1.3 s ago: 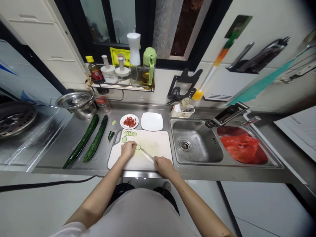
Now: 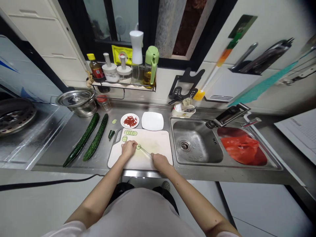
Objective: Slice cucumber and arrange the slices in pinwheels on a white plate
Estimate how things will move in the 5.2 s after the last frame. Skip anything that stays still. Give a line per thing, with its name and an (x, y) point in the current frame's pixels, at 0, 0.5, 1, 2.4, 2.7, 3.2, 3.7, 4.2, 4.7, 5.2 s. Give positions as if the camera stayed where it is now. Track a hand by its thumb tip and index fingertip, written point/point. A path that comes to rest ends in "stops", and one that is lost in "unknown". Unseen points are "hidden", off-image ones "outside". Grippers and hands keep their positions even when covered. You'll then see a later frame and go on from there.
kitchen knife: (147, 153) (147, 152) (147, 153) (148, 153) (154, 152) stops
cucumber slice: (139, 147) (139, 147) (139, 147) (140, 147) (140, 147) (137, 146) (131, 142) (125, 139) stops
right hand: (156, 159)/(153, 158) (155, 158)/(151, 157) (157, 160)/(154, 159) (158, 158)/(155, 157) (162, 158)/(160, 158) stops

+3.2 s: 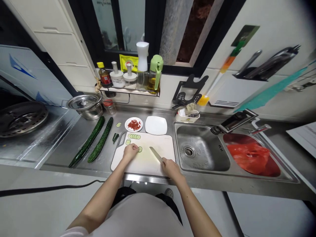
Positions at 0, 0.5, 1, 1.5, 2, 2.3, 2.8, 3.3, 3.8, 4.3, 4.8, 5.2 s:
kitchen knife: (157, 155) (157, 155) (157, 155) (157, 155) (157, 155) (157, 155) (157, 155) (154, 158) (153, 158) (152, 158) (151, 156) (150, 156)
cucumber slice: (140, 149) (134, 146) (128, 143) stops
cucumber slice: (138, 137) (138, 137) (138, 137) (138, 137) (139, 137) (139, 137) (142, 146) (143, 149) stops
right hand: (164, 163)/(163, 163) (163, 163)/(162, 163) (164, 163)/(162, 163) (164, 163)/(162, 162) (164, 163)/(162, 162) (165, 163)/(162, 163) (165, 163)/(162, 163) (163, 164)/(161, 164) (161, 165)/(159, 165) (162, 166)/(159, 165) (161, 164)/(157, 163) (159, 162)/(155, 161)

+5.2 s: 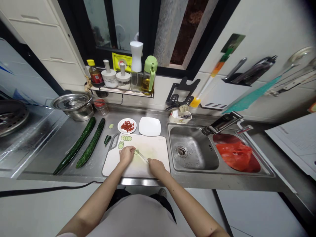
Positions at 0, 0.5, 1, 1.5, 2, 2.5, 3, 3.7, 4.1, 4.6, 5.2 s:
kitchen knife: (144, 158) (144, 158) (144, 158) (143, 157) (143, 157) (153, 156) (152, 155) (152, 155) (152, 155) (152, 156) (150, 159)
cucumber slice: (136, 151) (137, 152) (137, 152) (137, 151) (137, 151) (137, 151) (121, 149) hidden hidden hidden (120, 148)
cucumber slice: (130, 138) (130, 138) (130, 138) (130, 138) (130, 138) (130, 138) (130, 138) (130, 138) (130, 139) (130, 139) (137, 151)
left hand: (133, 150)/(135, 149) (134, 152)/(135, 150) (133, 151)/(135, 150) (133, 151)/(136, 149) (133, 152)/(135, 149) (134, 151)/(134, 150) (119, 148)/(119, 148) (125, 141)/(126, 138) (128, 140)/(128, 137) (127, 140)/(129, 138) (133, 148)/(135, 147)
right hand: (153, 164)/(149, 163) (154, 166)/(150, 164) (154, 166)/(150, 165) (152, 164)/(149, 162) (154, 162)/(150, 161) (159, 164)/(158, 164) (158, 163)/(157, 163) (158, 163)/(156, 163) (158, 163)/(156, 163) (158, 163)/(156, 163) (158, 166)/(156, 166)

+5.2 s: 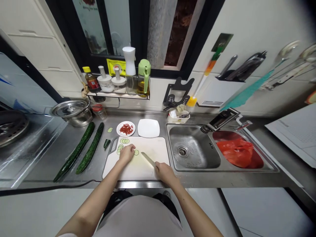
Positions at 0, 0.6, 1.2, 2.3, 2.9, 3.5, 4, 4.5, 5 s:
kitchen knife: (150, 160) (147, 160) (144, 158) (145, 159) (143, 158) (149, 157) (153, 158) (151, 157) (151, 157)
cucumber slice: (136, 153) (136, 152) (137, 152) (137, 152) (137, 152) (137, 152) (137, 153) (126, 157) (119, 153)
left hand: (132, 150)/(135, 149) (133, 151)/(135, 150) (133, 153)/(135, 150) (133, 153)/(134, 151) (133, 152)/(135, 150) (134, 153)/(135, 150) (134, 152)/(134, 152) (124, 156)/(123, 157) (117, 152)/(116, 153)
right hand: (158, 167)/(157, 167) (156, 167)/(153, 167) (154, 165)/(150, 164) (156, 168)/(152, 166) (153, 164)/(149, 163) (157, 163)/(155, 162) stops

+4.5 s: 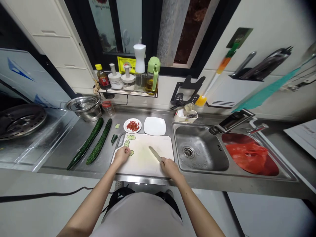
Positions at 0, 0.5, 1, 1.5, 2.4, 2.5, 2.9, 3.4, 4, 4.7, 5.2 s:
kitchen knife: (157, 155) (156, 154) (156, 155) (157, 155) (157, 155) (157, 156) (156, 156) (153, 157) (150, 155) stops
cucumber slice: (132, 153) (126, 149) (126, 149) hidden hidden hidden (125, 150) stops
cucumber slice: (133, 138) (133, 138) (133, 138) (133, 138) (137, 141) (141, 146) (143, 149) stops
left hand: (130, 152)/(129, 152) (123, 148)/(123, 148) (124, 148)/(123, 148) (130, 141)/(130, 138) (135, 141)/(135, 140) (139, 145)/(139, 143) (139, 148)/(141, 147) stops
right hand: (162, 162)/(162, 162) (162, 162)/(161, 162) (162, 162)/(161, 162) (162, 162)/(161, 162) (163, 162)/(162, 163) (163, 163)/(162, 163) (163, 163)/(161, 163) (161, 164)/(159, 164) (160, 162)/(156, 161) stops

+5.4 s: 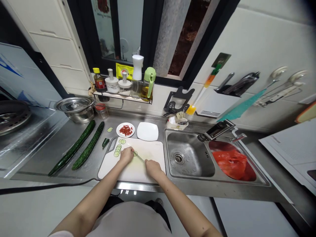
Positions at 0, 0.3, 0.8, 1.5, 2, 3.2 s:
kitchen knife: (141, 158) (141, 157) (149, 158) stops
cucumber slice: (135, 153) (136, 153) (136, 154) (117, 155) (116, 155) hidden
left hand: (131, 153)/(134, 152) (131, 153)/(133, 152) (133, 153)/(134, 152) (115, 155)/(115, 155) (113, 155)/(114, 156) (122, 142)/(122, 141)
right hand: (150, 165)/(146, 164) (150, 162)/(147, 162) (155, 167)/(153, 167) stops

